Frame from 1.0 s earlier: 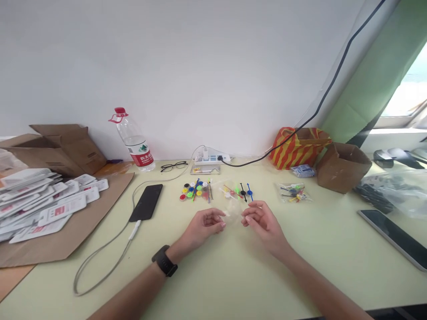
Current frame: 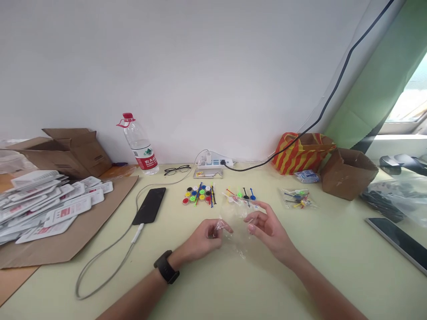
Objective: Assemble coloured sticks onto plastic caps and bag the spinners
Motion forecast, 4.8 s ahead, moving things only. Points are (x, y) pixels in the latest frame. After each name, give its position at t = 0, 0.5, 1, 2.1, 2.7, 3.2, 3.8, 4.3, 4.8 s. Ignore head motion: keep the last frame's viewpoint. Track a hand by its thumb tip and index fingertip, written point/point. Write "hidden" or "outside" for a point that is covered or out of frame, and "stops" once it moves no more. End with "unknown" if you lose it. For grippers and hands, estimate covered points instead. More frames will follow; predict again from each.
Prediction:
clear plastic bag: (236, 229) (234, 180) (231, 187) (223, 193) (218, 203) (226, 204) (234, 207) (221, 203) (209, 196)
left hand: (223, 246)/(233, 236) (235, 187)/(232, 191) (221, 194)/(214, 202) (221, 198)/(237, 178) (230, 218)/(243, 212) (233, 212)/(234, 210) (249, 218)/(249, 213) (239, 222)/(244, 205) (222, 214)/(229, 180)
right hand: (249, 225)/(251, 206) (240, 173)/(240, 159) (244, 181)/(246, 180) unknown

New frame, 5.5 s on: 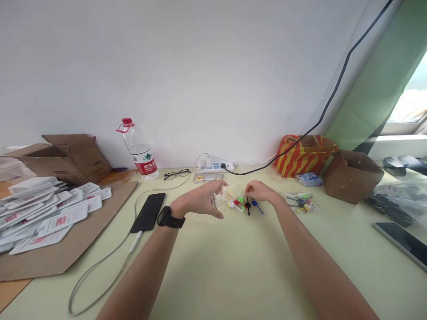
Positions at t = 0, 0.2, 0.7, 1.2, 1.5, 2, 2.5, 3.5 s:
clear plastic bag: (212, 202) (212, 202) (213, 202) (213, 203) (213, 203) (214, 204) (214, 204) (240, 201)
blue spinner: (254, 204) (254, 204) (257, 172) (242, 173) (244, 171) (236, 195) (214, 210) (234, 205)
left hand: (224, 220)/(229, 188) (224, 220)/(228, 190) (230, 210)/(231, 184) unknown
right hand: (247, 197)/(247, 196) (248, 197)/(247, 196) (258, 163)/(259, 160) (248, 166)/(249, 163) (255, 165)/(255, 160) (245, 179)/(243, 174) (247, 171)/(244, 173) (242, 177)/(231, 172)

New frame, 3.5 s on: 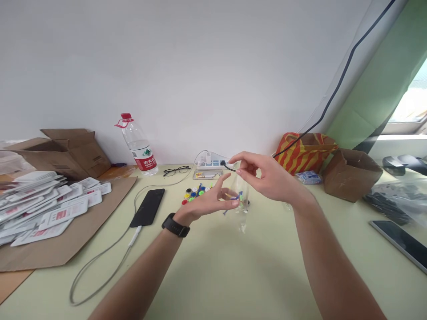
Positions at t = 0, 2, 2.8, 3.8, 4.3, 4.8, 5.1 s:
clear plastic bag: (239, 197) (228, 200) (229, 221) (227, 201) (226, 206) (224, 209) (228, 215)
blue spinner: (233, 201) hidden (228, 231) (227, 208) (225, 214) (223, 218) (227, 222)
black spinner: (246, 203) hidden (242, 175) (231, 206) (230, 213) (229, 215) (233, 219)
right hand: (241, 174)/(230, 168) (255, 183)/(249, 178) (245, 164)/(242, 162) (239, 185)/(235, 183) unknown

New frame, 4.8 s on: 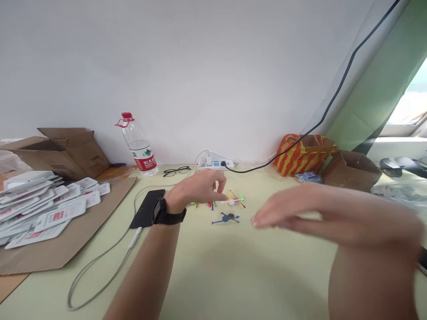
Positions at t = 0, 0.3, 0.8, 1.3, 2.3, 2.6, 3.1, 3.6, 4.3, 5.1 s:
clear plastic bag: (226, 210) (229, 215) (228, 209) (226, 208) (234, 204) (233, 204) (241, 207) (237, 222) (237, 221) (235, 205)
blue spinner: (225, 219) (229, 223) (226, 216) (225, 214) (235, 214) (231, 214) (247, 216) (243, 230) (243, 230) (232, 211)
black spinner: (231, 216) (234, 220) (232, 213) (231, 211) (240, 210) (239, 209) (249, 209) (245, 222) (245, 224) (236, 206)
white spinner: (232, 202) (232, 202) (233, 202) (248, 183) (240, 197) (233, 212) (246, 214) (238, 230) (239, 227) (235, 210)
red spinner: (236, 199) (236, 199) (236, 199) (236, 199) (236, 199) (236, 199) (236, 199) (236, 199) (240, 195) (244, 175)
left hand: (227, 198)/(217, 195) (225, 206)/(219, 201) (224, 201)/(222, 200) (216, 202)/(217, 204) (223, 201)/(223, 203) (225, 200)/(220, 199) (227, 193)/(223, 195) (222, 200)/(221, 193) (224, 201)/(223, 202) (239, 192)/(236, 197)
right hand: (258, 246)/(263, 234) (242, 201)/(248, 197) (238, 205)/(243, 200) (251, 177)/(252, 177) (241, 188)/(237, 192) (237, 188)/(244, 198) (250, 186)/(248, 193) (251, 189)/(248, 189) (250, 196)/(250, 196) (248, 165)/(248, 168)

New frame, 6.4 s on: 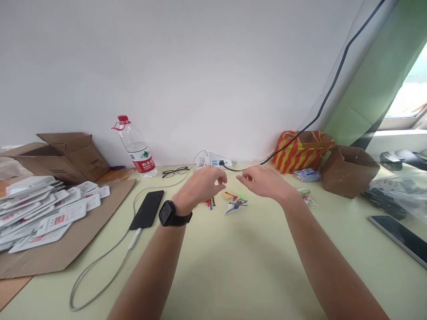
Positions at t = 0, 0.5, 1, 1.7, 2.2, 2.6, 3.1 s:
green spinner: (241, 196) (241, 196) (241, 196) (251, 169) (238, 176) (238, 201) (237, 201)
right hand: (240, 179)/(251, 189) (244, 186)/(244, 189) (245, 185)/(245, 184) (257, 168)/(254, 169) (243, 174)/(237, 171) (242, 173)/(239, 172) (238, 197)/(236, 198)

